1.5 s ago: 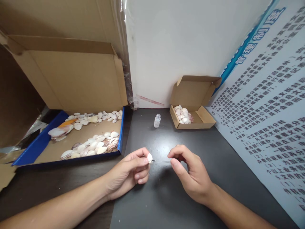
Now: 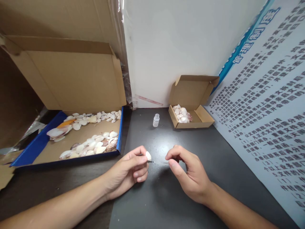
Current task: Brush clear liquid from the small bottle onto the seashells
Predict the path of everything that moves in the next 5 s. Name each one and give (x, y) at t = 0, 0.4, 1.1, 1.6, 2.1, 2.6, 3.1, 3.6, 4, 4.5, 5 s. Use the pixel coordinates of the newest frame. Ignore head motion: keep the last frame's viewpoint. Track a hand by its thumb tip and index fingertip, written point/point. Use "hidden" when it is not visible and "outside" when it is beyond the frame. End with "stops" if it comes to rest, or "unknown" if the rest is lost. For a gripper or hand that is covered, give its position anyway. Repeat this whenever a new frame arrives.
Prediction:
small white seashell: (148, 156) (148, 156) (148, 157) (149, 159) stops
left hand: (150, 157)/(144, 161) (150, 157)/(144, 161) (149, 158)/(144, 161) (150, 162)/(145, 163) stops

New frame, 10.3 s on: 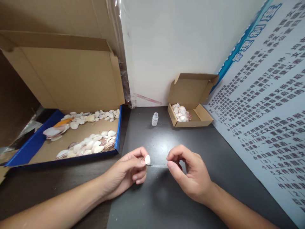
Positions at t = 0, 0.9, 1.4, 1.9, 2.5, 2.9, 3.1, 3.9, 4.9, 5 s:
black bottle cap with brush: (163, 166) (162, 164) (163, 159) (164, 161) (163, 159) (164, 162) (163, 159) (163, 158) (164, 160) (164, 160)
right hand: (167, 163)/(169, 165) (169, 160)/(168, 164) (167, 159)/(168, 162) (168, 158)/(168, 163) (170, 156)/(168, 162) (169, 157)/(169, 163) (169, 156)/(169, 160) (168, 155)/(170, 160) (169, 153)/(170, 162) (170, 152)/(170, 162)

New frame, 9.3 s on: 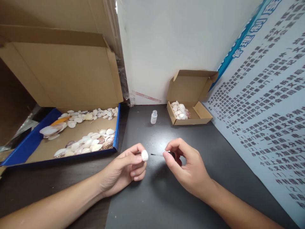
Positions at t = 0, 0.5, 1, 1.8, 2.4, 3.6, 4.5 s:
small white seashell: (145, 155) (145, 153) (145, 153) (141, 150) (138, 149) (139, 155) (138, 159)
black bottle cap with brush: (163, 155) (163, 159) (163, 155) (164, 146) (158, 158) (157, 163) (156, 168)
left hand: (145, 158)/(142, 159) (147, 155)/(142, 159) (146, 155)/(142, 158) (143, 157)/(141, 157) (138, 151)/(134, 156) (139, 156)/(133, 161) (139, 161)/(134, 163)
right hand: (166, 154)/(167, 157) (168, 153)/(168, 159) (166, 153)/(168, 156) (170, 138)/(165, 146) (158, 164)/(162, 163) (158, 169)/(163, 169) (159, 171)/(161, 168)

